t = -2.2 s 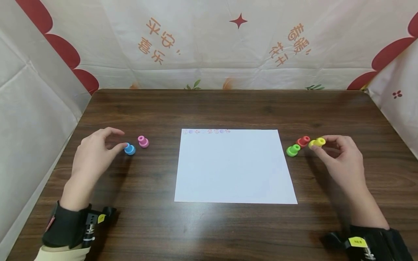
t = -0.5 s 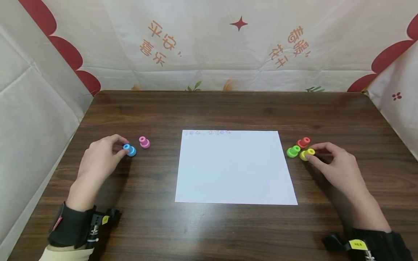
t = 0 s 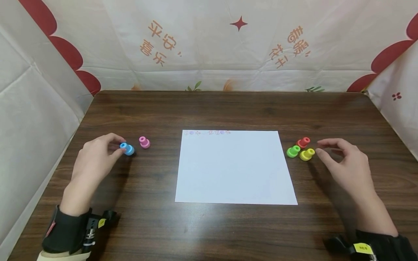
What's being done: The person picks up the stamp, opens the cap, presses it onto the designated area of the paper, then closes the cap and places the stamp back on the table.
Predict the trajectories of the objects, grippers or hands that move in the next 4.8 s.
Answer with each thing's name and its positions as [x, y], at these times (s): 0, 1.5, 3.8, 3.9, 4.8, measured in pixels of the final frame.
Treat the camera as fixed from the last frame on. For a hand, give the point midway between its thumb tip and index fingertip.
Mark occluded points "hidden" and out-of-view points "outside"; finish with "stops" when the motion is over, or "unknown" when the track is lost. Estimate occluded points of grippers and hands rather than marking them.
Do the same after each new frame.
blue stamp: [127, 148] [154, 137] hidden [173, 159] [207, 138]
blue stamp cap: [130, 152] [163, 137] [239, 158] [258, 152] [258, 162]
left hand: [132, 145] [157, 140] unknown
right hand: [326, 146] [275, 139] [242, 163] [259, 157] [264, 165]

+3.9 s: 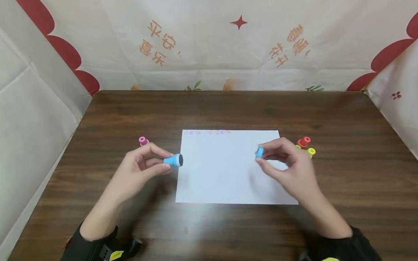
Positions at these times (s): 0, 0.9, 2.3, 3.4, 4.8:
blue stamp: [174, 160] [209, 139] [237, 129] hidden [237, 119]
blue stamp cap: [260, 152] [259, 162] [260, 164] [260, 163] [267, 165]
left hand: [181, 161] [212, 139] [245, 126] [243, 129] [246, 119]
right hand: [261, 157] [265, 165] [266, 168] [266, 167] [273, 169]

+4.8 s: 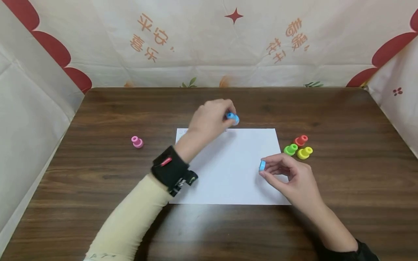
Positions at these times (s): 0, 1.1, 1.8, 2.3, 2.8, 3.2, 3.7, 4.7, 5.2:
blue stamp: [233, 117] [209, 166] [220, 179] [221, 181] [220, 185] [220, 184] [224, 181] [246, 164] [273, 153]
blue stamp cap: [263, 166] [243, 171] [230, 179] [230, 181] [229, 186] [228, 185] [233, 181] [256, 167] [278, 157]
left hand: [241, 118] [214, 168] [228, 181] [229, 183] [229, 187] [227, 187] [230, 185] [210, 174] [201, 170]
right hand: [269, 170] [248, 175] [236, 181] [234, 185] [233, 188] [230, 187] [232, 183] [254, 168] [279, 157]

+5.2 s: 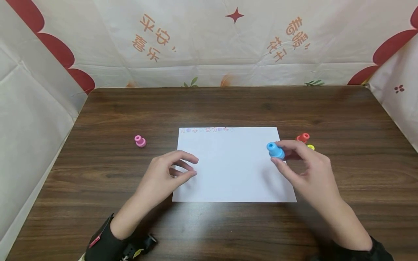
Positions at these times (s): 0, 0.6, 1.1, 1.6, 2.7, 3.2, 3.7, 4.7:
blue stamp: [274, 150] [334, 138] [347, 136] [335, 147] [328, 152] [326, 157] stops
blue stamp cap: [280, 154] [323, 140] [337, 138] [327, 148] [322, 154] [321, 158] stops
left hand: [203, 168] [196, 167] [195, 167] [193, 168] [188, 164] [185, 165] [180, 162] [161, 146]
right hand: [280, 154] [335, 137] [350, 137] [340, 147] [333, 153] [336, 155] [344, 150] [333, 137]

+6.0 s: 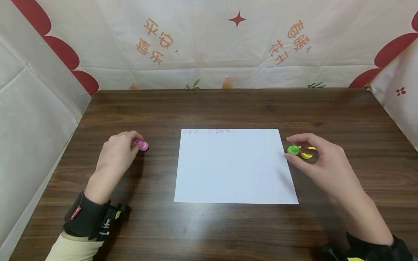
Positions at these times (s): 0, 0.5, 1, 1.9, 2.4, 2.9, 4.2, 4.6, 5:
pink stamp: [141, 145] [162, 142] [186, 148] [215, 169] [215, 169] [202, 162] [237, 124] [244, 122] [242, 126]
pink stamp cap: [146, 146] [169, 142] [193, 147] [224, 169] [224, 169] [240, 162] [253, 165] stops
left hand: [147, 143] [166, 143] [191, 149] [221, 171] [223, 170] [209, 162] [243, 124] [251, 121] [250, 125]
right hand: [293, 151] [283, 151] [266, 152] [228, 172] [228, 172] [244, 164] [258, 166] stops

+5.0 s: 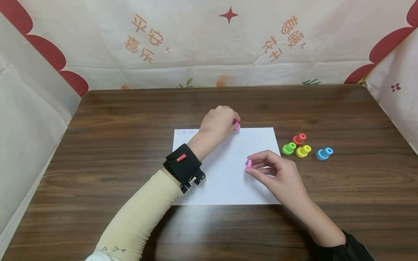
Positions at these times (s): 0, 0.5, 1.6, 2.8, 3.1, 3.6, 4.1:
pink stamp: [236, 125] [239, 129] hidden [228, 118] [218, 138] [214, 159] [217, 170]
pink stamp cap: [249, 165] [250, 163] [249, 164] [255, 164] [248, 163] [234, 167] [227, 170]
left hand: [244, 124] [243, 129] [245, 126] [239, 119] [226, 139] [223, 161] [226, 171]
right hand: [254, 166] [255, 165] [254, 166] [260, 167] [255, 166] [239, 168] [232, 172]

